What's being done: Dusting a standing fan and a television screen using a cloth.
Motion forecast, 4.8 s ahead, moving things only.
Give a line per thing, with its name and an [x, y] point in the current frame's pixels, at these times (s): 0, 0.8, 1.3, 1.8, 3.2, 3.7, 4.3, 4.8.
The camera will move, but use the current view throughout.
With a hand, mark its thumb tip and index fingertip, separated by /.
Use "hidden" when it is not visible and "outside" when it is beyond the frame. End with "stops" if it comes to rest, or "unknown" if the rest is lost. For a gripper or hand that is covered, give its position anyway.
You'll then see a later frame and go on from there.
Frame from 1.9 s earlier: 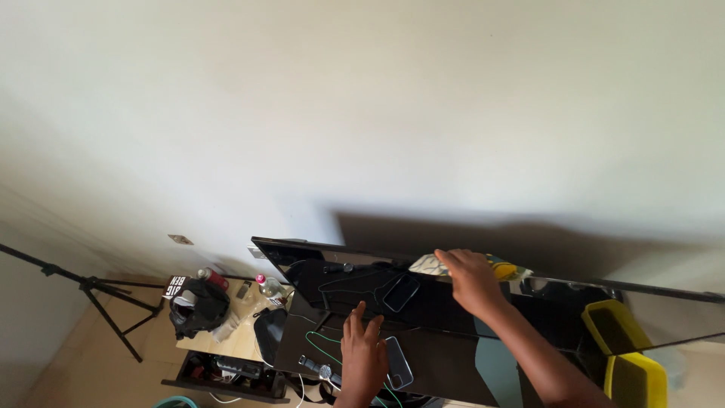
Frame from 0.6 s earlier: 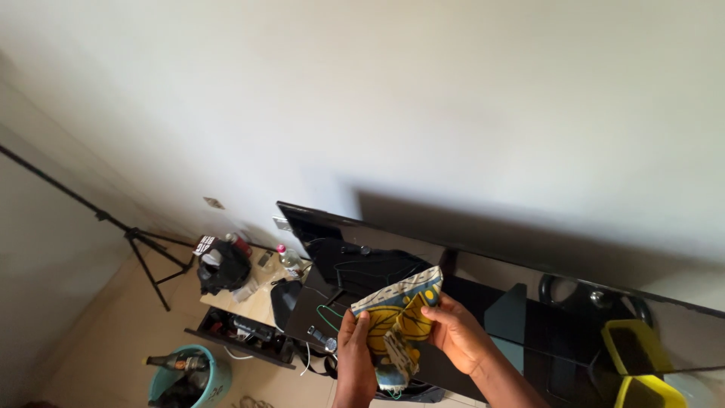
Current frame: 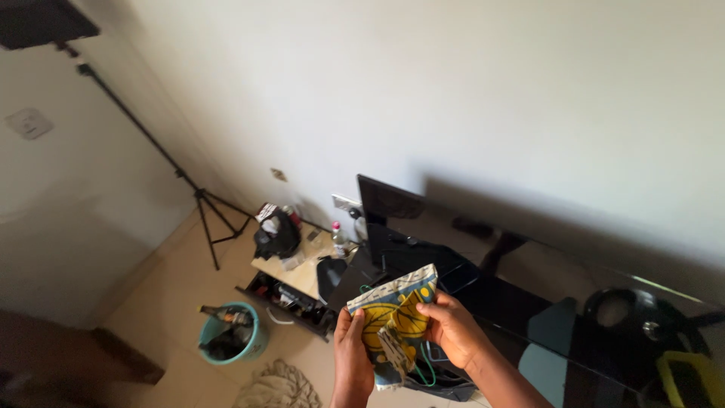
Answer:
yellow and blue patterned cloth: [393, 318] [315, 316] [292, 321] [268, 322] [275, 288] [281, 278] [257, 276] [226, 271]
left hand: [359, 311]/[366, 302] [281, 316]/[286, 309] [259, 320]/[264, 313] [232, 320]/[236, 315] [257, 274]/[258, 264] [247, 272]/[246, 264] [224, 276]/[226, 269] [194, 276]/[183, 281]
right hand: [421, 304]/[412, 299] [341, 294]/[331, 288] [318, 296]/[309, 291] [297, 294]/[290, 292] [267, 270]/[266, 264] [292, 254]/[284, 244] [258, 256]/[256, 244] [230, 248]/[226, 239]

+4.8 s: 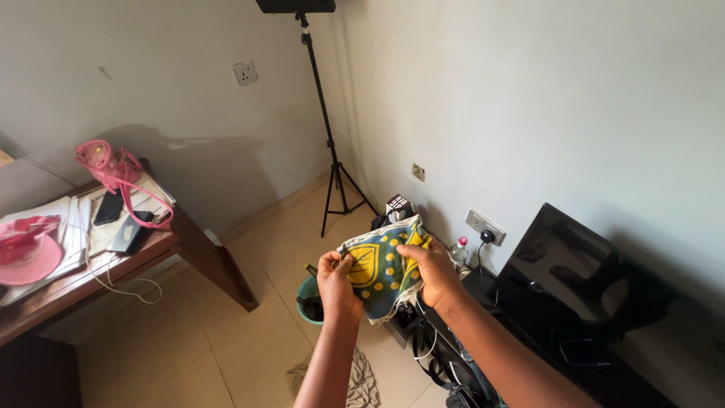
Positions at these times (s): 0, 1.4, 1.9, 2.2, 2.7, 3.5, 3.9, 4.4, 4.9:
yellow and blue patterned cloth: [383, 265] [362, 263] [367, 270] [370, 244] [373, 254] [371, 255] stops
left hand: [349, 255]/[340, 257] [325, 247]/[329, 251] [326, 253]/[328, 255] [332, 235]/[333, 234] [335, 242]/[337, 244] [332, 245]/[334, 247] [330, 244]/[332, 246] [328, 246]/[331, 247] [337, 246]/[331, 246]
right hand: [401, 247]/[398, 238] [379, 243]/[377, 233] [382, 248]/[382, 240] [386, 232]/[387, 225] [392, 237]/[392, 227] [389, 237]/[388, 227] [386, 237]/[387, 228] [384, 238]/[384, 230] [387, 238]/[389, 227]

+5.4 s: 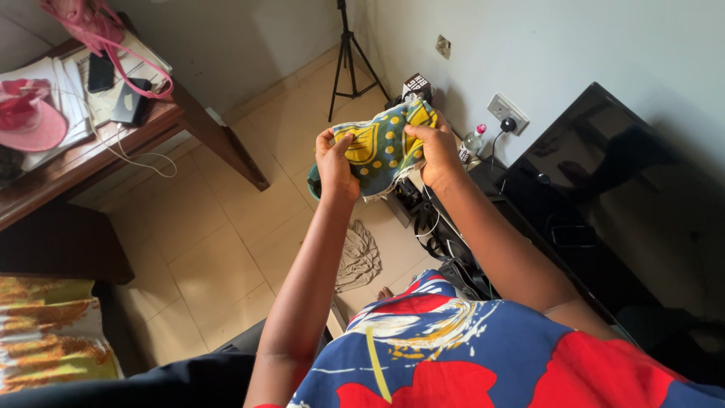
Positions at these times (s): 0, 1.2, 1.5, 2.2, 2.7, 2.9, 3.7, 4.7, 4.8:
yellow and blue patterned cloth: [382, 147] [453, 145] [488, 149] [557, 177] [564, 192] [569, 208] [626, 327] outside outside
left hand: [349, 133]/[340, 128] [449, 122]/[437, 95] [475, 120]/[472, 120] [543, 148]/[543, 144] [566, 165]/[572, 164] [577, 177]/[582, 177] [626, 313]/[631, 328] outside outside
right hand: [410, 129]/[414, 112] [470, 133]/[464, 121] [506, 148]/[506, 132] [593, 184]/[602, 174] [603, 203]/[613, 200] [603, 224]/[615, 222] [624, 329]/[643, 335] outside outside

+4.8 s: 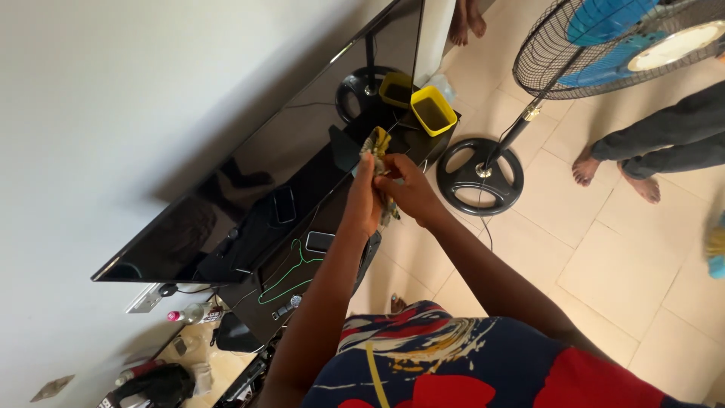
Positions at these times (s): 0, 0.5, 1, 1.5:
yellow and blue patterned cloth: [378, 164] [391, 174] [375, 153] [383, 135]
left hand: [366, 160]/[379, 151] [378, 168]/[373, 156] [359, 143]/[355, 140] [371, 124]/[367, 121]
right hand: [377, 182]/[376, 165] [406, 164]/[395, 152] [391, 160]/[390, 155] [389, 136]/[386, 131]

